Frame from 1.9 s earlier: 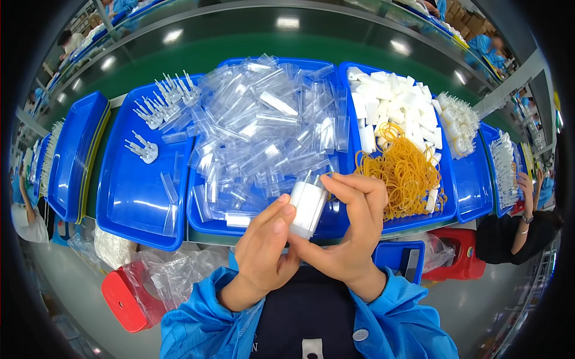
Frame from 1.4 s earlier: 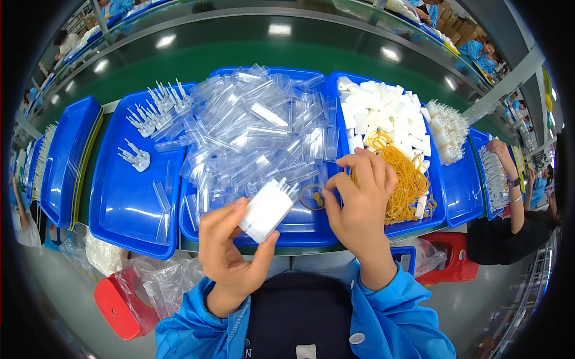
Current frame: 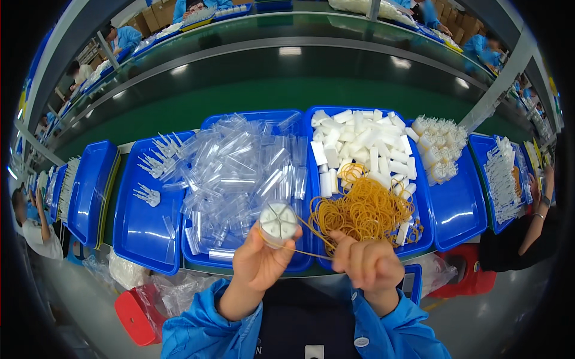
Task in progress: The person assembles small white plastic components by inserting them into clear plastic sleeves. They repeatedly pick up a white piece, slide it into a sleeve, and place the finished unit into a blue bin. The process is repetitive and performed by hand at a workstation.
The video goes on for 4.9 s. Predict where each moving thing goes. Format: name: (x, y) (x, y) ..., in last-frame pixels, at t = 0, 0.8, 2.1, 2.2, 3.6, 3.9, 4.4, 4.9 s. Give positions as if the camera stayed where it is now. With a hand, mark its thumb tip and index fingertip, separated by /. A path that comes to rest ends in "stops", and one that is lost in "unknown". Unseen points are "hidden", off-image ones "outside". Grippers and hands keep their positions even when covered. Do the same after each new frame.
white sleeved foam assembly: (279, 224) (324, 262) hidden hidden hidden hidden hidden hidden
yellow rubber band: (305, 250) (340, 265) hidden hidden hidden hidden hidden hidden
white pronged plastic holder: (149, 195) (149, 195) (149, 195) (149, 195) (273, 244) (274, 248) (279, 251) (281, 253)
white foam piece: hidden hidden hidden hidden (318, 237) (311, 244) (307, 250) (294, 253)
left hand: (250, 229)/(272, 211) (318, 278)/(309, 259) (147, 209)/(135, 205) (141, 208)/(126, 202) (261, 265)/(250, 242) (264, 267)/(251, 241) (268, 268)/(258, 243) (270, 270)/(261, 242)
right hand: (365, 276)/(354, 276) (354, 300)/(347, 235) (482, 139)/(487, 127) (478, 135)/(481, 122) (327, 242)/(334, 234) (324, 247)/(322, 238) (322, 248)/(315, 241) (308, 254)/(305, 243)

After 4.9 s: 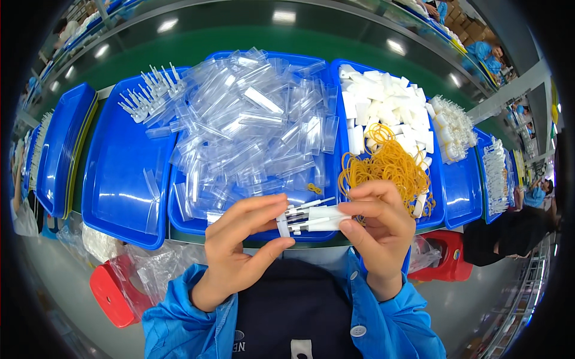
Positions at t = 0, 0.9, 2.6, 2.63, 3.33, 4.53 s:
white foam piece: (327, 218) (304, 225) (310, 235) (310, 234) (313, 239) (311, 233)
white foam piece: hidden hidden (339, 216) (338, 217) (336, 220) (309, 221)
right hand: (342, 220)/(344, 206) (369, 185)/(364, 170) (354, 215)/(357, 202) (353, 215)/(355, 204) (353, 220)/(349, 207) (380, 142)/(376, 126)

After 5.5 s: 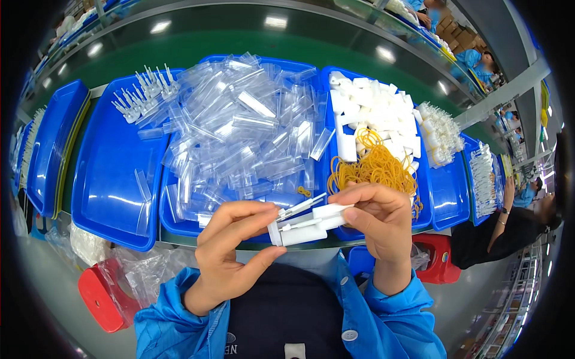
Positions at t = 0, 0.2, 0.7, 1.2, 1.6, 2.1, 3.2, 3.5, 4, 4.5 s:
white pronged plastic holder: (293, 227) (295, 229) (295, 233) (284, 220) (283, 221) (291, 225) (290, 225) (290, 221) (293, 223) (285, 225)
white foam piece: (332, 215) (320, 222) (303, 229) (286, 208) (284, 208) (292, 207) hidden hidden hidden hidden
white foam piece: hidden hidden hidden (352, 121) (372, 144) (328, 211) (290, 210) (292, 207) (295, 208) (287, 208)
white foam piece: hidden hidden hidden hidden hidden hidden (408, 145) (408, 146) (360, 200) (329, 211)
left hand: (283, 248)/(274, 211) (285, 252)/(280, 216) (285, 251)/(280, 215) (274, 245)/(262, 210) (277, 248)/(264, 205) (284, 249)/(274, 208) (276, 248)/(271, 214) (281, 246)/(269, 206) (282, 249)/(271, 213) (278, 249)/(263, 215)
right hand: (347, 213)/(341, 201) (335, 224)/(330, 209) (323, 224)/(321, 213) (361, 129)/(357, 116) (373, 157)/(373, 144) (346, 217)/(343, 203) (415, 147)/(413, 140) (410, 150)/(409, 140) (374, 200)/(372, 195) (345, 212)/(337, 202)

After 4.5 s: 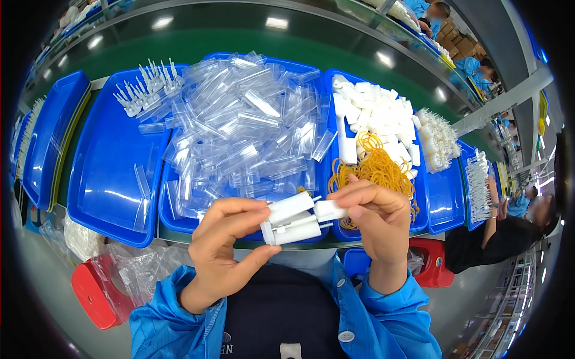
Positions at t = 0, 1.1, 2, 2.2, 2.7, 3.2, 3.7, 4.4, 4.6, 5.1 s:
white pronged plastic holder: (287, 223) (289, 225) (282, 211) (281, 209) (293, 226) (301, 224) (299, 225) (266, 233) (265, 234) (264, 240)
left hand: (280, 247)/(266, 212) (279, 249)/(270, 212) (282, 246)/(258, 208) (284, 252)/(254, 212) (292, 257)/(287, 194) (287, 244)/(278, 189) (271, 230)/(282, 190) (235, 234)/(262, 202) (231, 230)/(259, 199) (231, 236)/(259, 205)
right hand: (348, 212)/(340, 202) (341, 217)/(345, 202) (311, 226)/(337, 185) (279, 243)/(310, 185) (302, 246)/(307, 199) (312, 244)/(319, 201) (304, 237)/(339, 218) (393, 353)/(378, 353) (374, 355)/(356, 355) (377, 344)/(356, 347)

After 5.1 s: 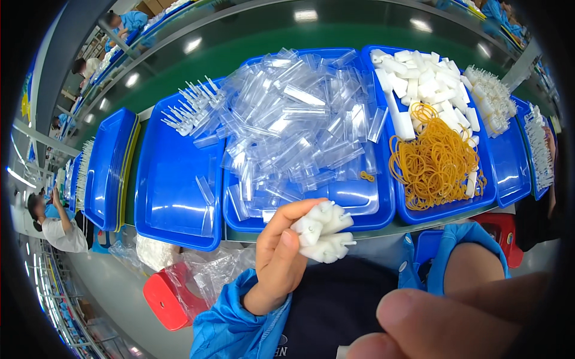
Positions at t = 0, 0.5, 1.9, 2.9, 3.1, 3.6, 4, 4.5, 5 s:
white pronged plastic holder: (323, 232) (315, 228) (305, 232) (329, 207) (334, 208) (339, 210) (335, 211) stops
clear plastic sleeve: hidden hidden hidden (394, 192) (388, 199) (396, 206) (389, 197) (393, 198) (402, 200)
left hand: (286, 231)/(318, 196) (279, 230)/(308, 195) (294, 243)/(294, 206) (325, 231)/(320, 193) (332, 232)/(326, 193) (348, 234)/(333, 194) (344, 233)/(336, 204) (344, 231)/(340, 201) (335, 229)/(332, 201)
right hand: (430, 340)/(407, 344) (416, 317)/(386, 321) (532, 180)/(550, 139) (404, 194)/(398, 165) (397, 210)/(395, 182) (407, 208)/(400, 189) (409, 182)/(395, 174) (420, 183)/(402, 175) (426, 182)/(417, 180)

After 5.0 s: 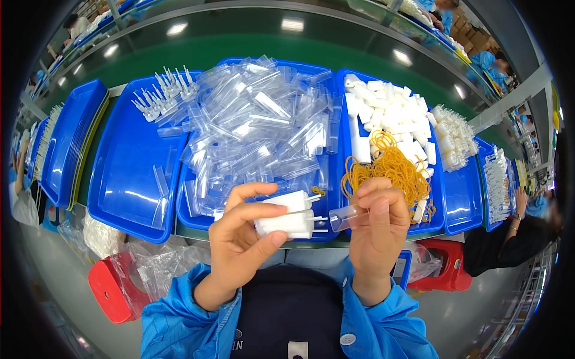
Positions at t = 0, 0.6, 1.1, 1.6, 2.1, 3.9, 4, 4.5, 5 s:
white pronged plastic holder: (286, 216) (284, 213) (285, 214) (285, 216) (302, 215) (256, 204) (253, 202) (266, 207) (274, 209)
clear plastic sleeve: (351, 216) (340, 217) (337, 220) (334, 220) (338, 196) hidden hidden hidden hidden
clear plastic sleeve: hidden hidden hidden hidden hidden hidden (308, 175) (333, 187) (332, 206)
left hand: (285, 237)/(284, 210) (280, 232)/(282, 206) (283, 232)/(286, 206) (284, 231)/(290, 210) (301, 238)/(295, 203) (255, 229)/(244, 190) (252, 228)/(243, 191) (265, 233)/(258, 198) (271, 234)/(267, 199)
right hand: (376, 203)/(368, 200) (357, 211)/(360, 199) (344, 220)/(353, 205) (345, 222)/(355, 209) (288, 236)/(357, 173) (293, 189)/(294, 168) (307, 185)/(312, 162) (345, 198)/(348, 176) (339, 214)/(348, 187)

